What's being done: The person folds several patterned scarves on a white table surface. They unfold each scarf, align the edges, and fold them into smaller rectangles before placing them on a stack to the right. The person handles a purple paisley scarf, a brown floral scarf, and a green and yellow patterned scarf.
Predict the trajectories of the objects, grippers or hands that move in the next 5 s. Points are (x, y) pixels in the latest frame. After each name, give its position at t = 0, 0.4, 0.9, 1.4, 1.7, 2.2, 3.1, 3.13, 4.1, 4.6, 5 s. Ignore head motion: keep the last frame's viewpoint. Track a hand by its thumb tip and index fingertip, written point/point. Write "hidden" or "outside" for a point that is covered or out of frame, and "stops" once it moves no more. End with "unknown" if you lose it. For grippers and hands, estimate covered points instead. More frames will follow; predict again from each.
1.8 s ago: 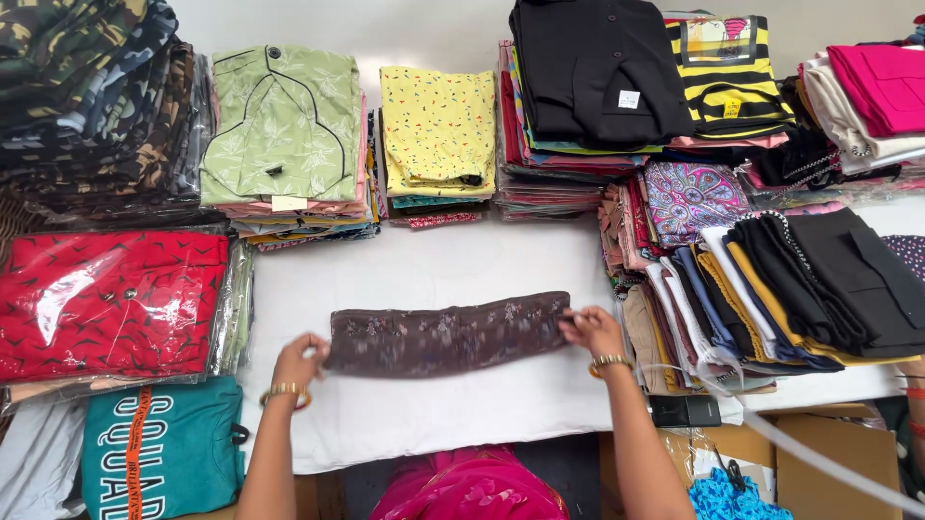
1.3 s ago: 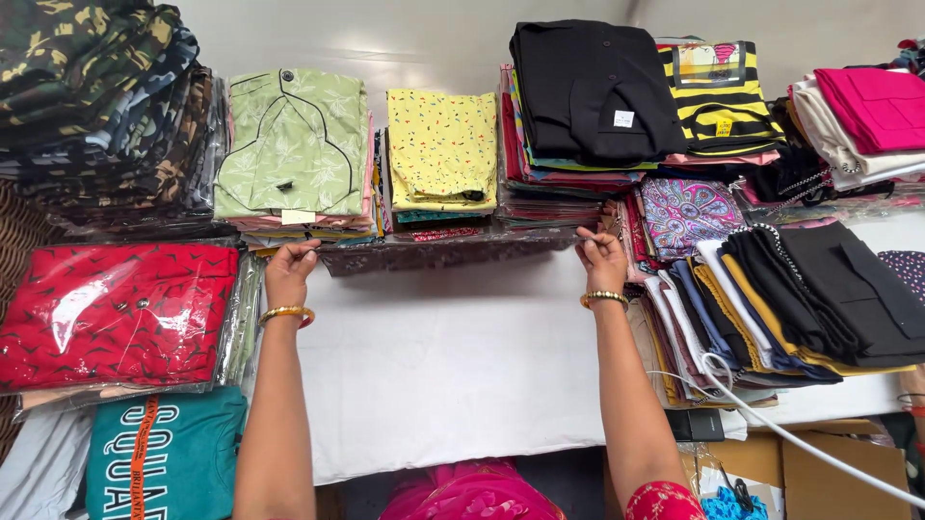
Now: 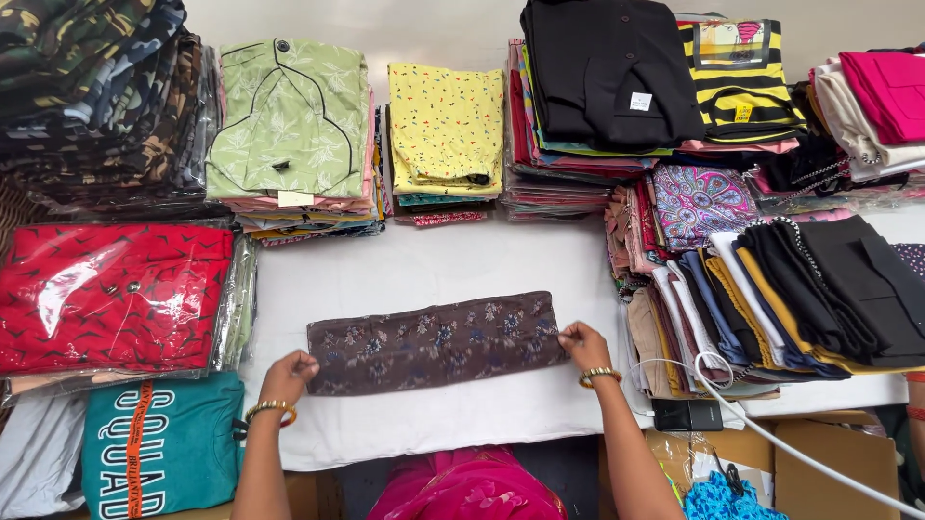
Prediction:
brown floral scarf: (434, 344) (432, 333) (431, 325) (428, 323) (431, 327) (431, 326) (432, 334) (432, 334) (400, 337) (403, 339) (433, 334)
left hand: (318, 371)/(315, 368) (321, 328)/(317, 330) (426, 329)/(427, 304) (350, 334)/(321, 315) (384, 334)/(361, 307) (361, 336)/(334, 312) (449, 331)/(460, 329) (447, 331)/(459, 329) (350, 350)/(329, 336) (354, 352)/(341, 344) (467, 342)/(450, 320)
right hand: (560, 340)/(563, 339) (543, 294)/(547, 294) (446, 335)/(442, 311) (512, 312)/(524, 284) (494, 317)/(507, 285) (511, 318)/(524, 287) (533, 323)/(544, 324) (531, 321)/(542, 322) (458, 367)/(458, 348) (463, 366)/(461, 351) (472, 345)/(471, 337)

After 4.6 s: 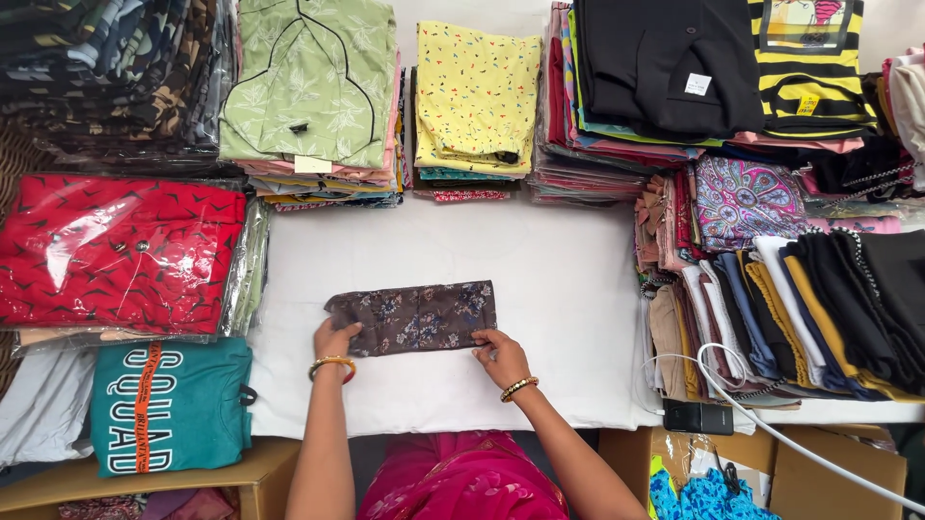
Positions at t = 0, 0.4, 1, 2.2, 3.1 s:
brown floral scarf: (415, 318) (446, 315) (450, 318) (504, 292) (753, 217)
left hand: (362, 325)/(350, 315) (480, 326)/(464, 302) (442, 339)/(438, 324) (494, 280)/(500, 275) (701, 215)/(703, 203)
right hand: (475, 352)/(474, 336) (485, 330)/(484, 321) (484, 327)/(498, 309) (538, 362)/(551, 335) (532, 374)/(542, 349)

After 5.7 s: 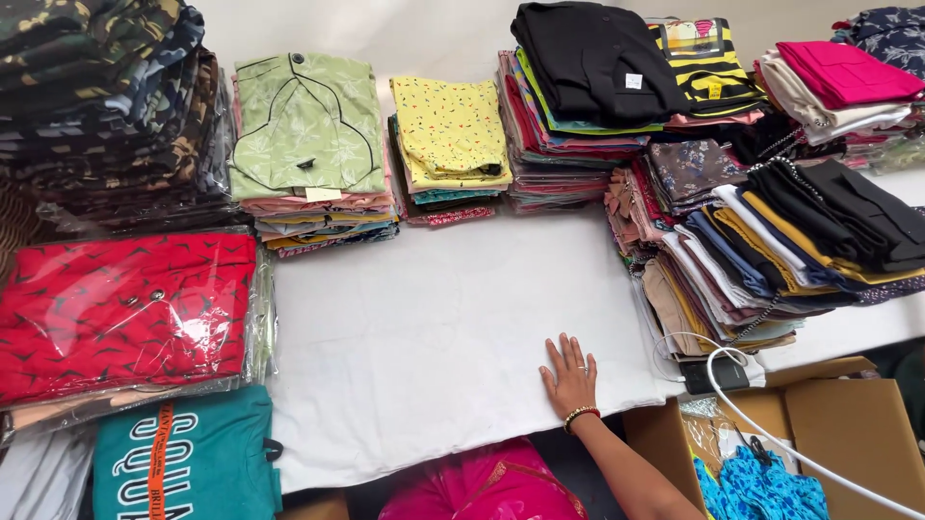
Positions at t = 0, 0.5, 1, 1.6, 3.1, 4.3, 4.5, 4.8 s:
green and yellow patterned scarf: hidden hidden (269, 428) (508, 369) (530, 293) (523, 285) (519, 253) (507, 275)
right hand: (543, 368)/(549, 341) (541, 374)/(547, 346) (501, 383)/(496, 364) (536, 352)/(519, 341) (545, 288)/(545, 289) (575, 226)/(576, 228) (588, 209)/(594, 199) (574, 277)/(563, 249)

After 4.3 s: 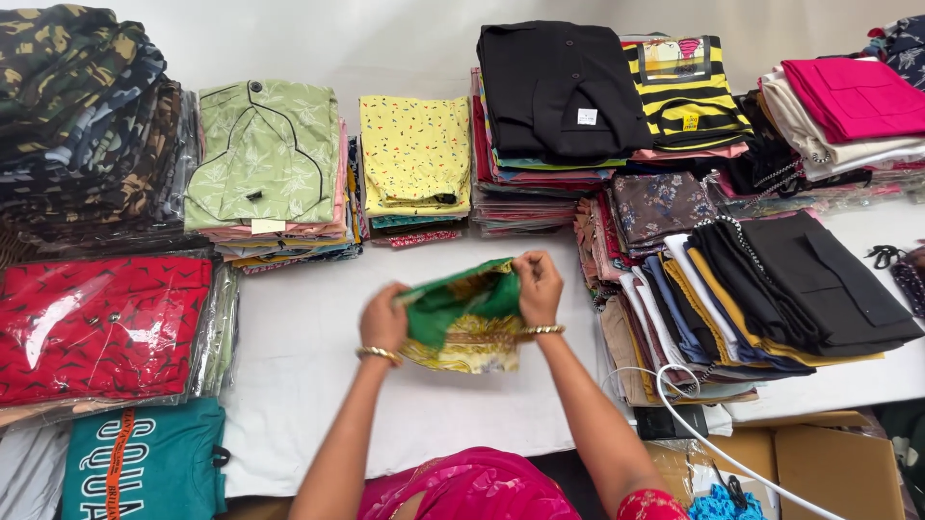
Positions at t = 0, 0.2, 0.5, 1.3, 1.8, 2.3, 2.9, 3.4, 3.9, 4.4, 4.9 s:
green and yellow patterned scarf: (462, 315) (447, 287) (425, 312) (451, 273) (459, 282) (433, 247) (443, 320) (445, 332) (453, 327) (444, 320) (437, 309)
left hand: (399, 303)/(406, 290) (354, 263)/(366, 247) (349, 270)/(356, 259) (324, 280)/(340, 267) (346, 292)/(348, 282) (300, 221)/(297, 214) (352, 395)/(357, 387) (351, 374)/(347, 370) (378, 295)/(355, 277) (362, 278)/(348, 260) (396, 344)/(379, 317)
right hand: (516, 258)/(520, 260) (523, 244)/(533, 233) (499, 318)/(492, 286) (570, 235)/(565, 225) (576, 219)/(580, 212) (572, 187)/(571, 180) (560, 354)/(552, 347) (554, 343)/(550, 335) (512, 271)/(530, 248) (524, 258)/(531, 246) (484, 337)/(489, 305)

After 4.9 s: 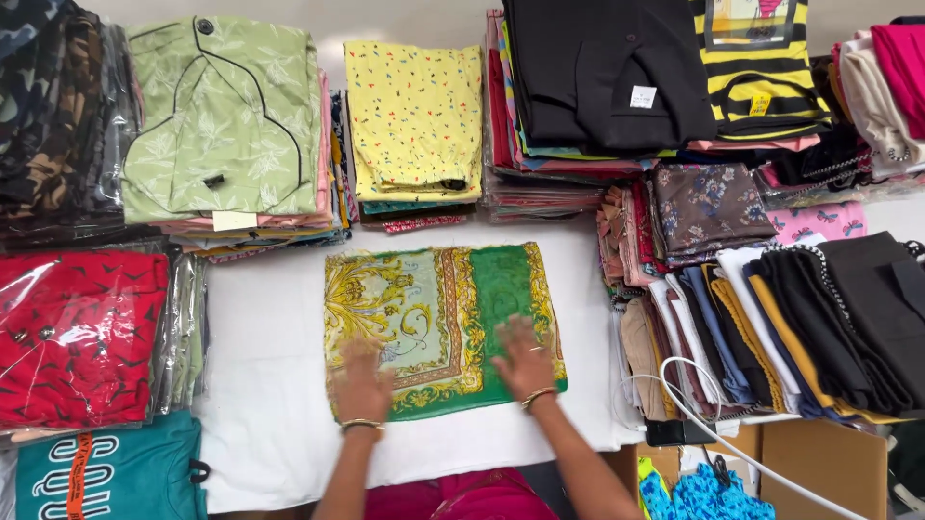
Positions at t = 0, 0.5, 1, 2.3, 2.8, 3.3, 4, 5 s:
green and yellow patterned scarf: (441, 329) (445, 341) (448, 345) (451, 351) (452, 377) (449, 389) stops
left hand: (394, 369)/(376, 337) (440, 334)/(425, 303) (446, 317)/(438, 285) (352, 301)/(344, 283) (344, 388)/(348, 378) (346, 436)/(356, 434) (455, 407)/(449, 377) (442, 396)/(428, 361)
right hand: (492, 360)/(500, 325) (445, 349)/(445, 312) (446, 319)/(446, 286) (531, 280)/(528, 253) (564, 357)/(557, 352) (565, 393)/(558, 389) (503, 341)/(520, 335) (472, 386)/(478, 351)

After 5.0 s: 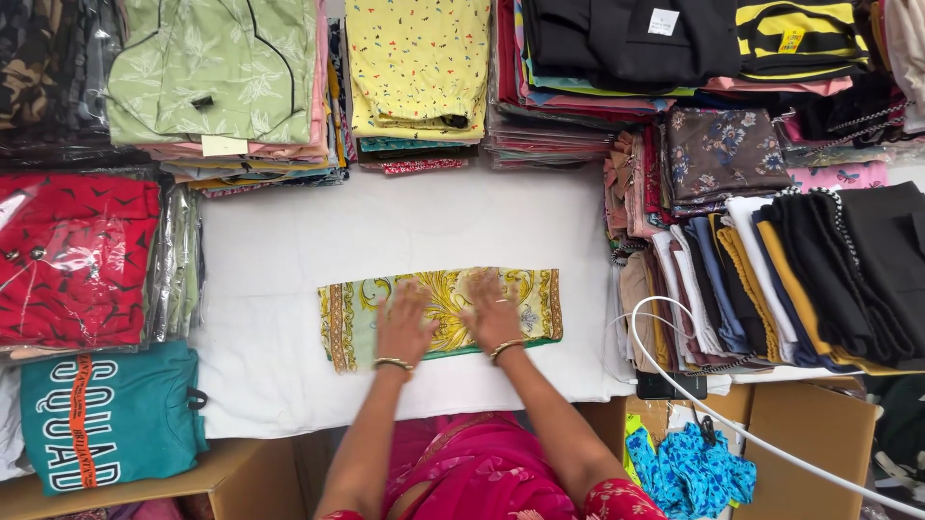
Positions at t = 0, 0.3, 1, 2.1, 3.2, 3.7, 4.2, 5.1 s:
green and yellow patterned scarf: (442, 313) (444, 312) (442, 312) (428, 316) (406, 321) (441, 315) stops
left hand: (433, 317)/(422, 282) (374, 311)/(351, 279) (411, 322)/(396, 289) (447, 319)/(456, 305) (359, 337)/(318, 326) (437, 333)/(411, 291) (430, 339)/(439, 328) (449, 346)/(455, 312)
right hand: (464, 310)/(473, 277) (528, 295)/(549, 264) (488, 308)/(501, 276) (490, 320)/(499, 306) (418, 368)/(415, 322) (471, 337)/(480, 302) (462, 311)/(472, 284) (471, 318)/(479, 284)

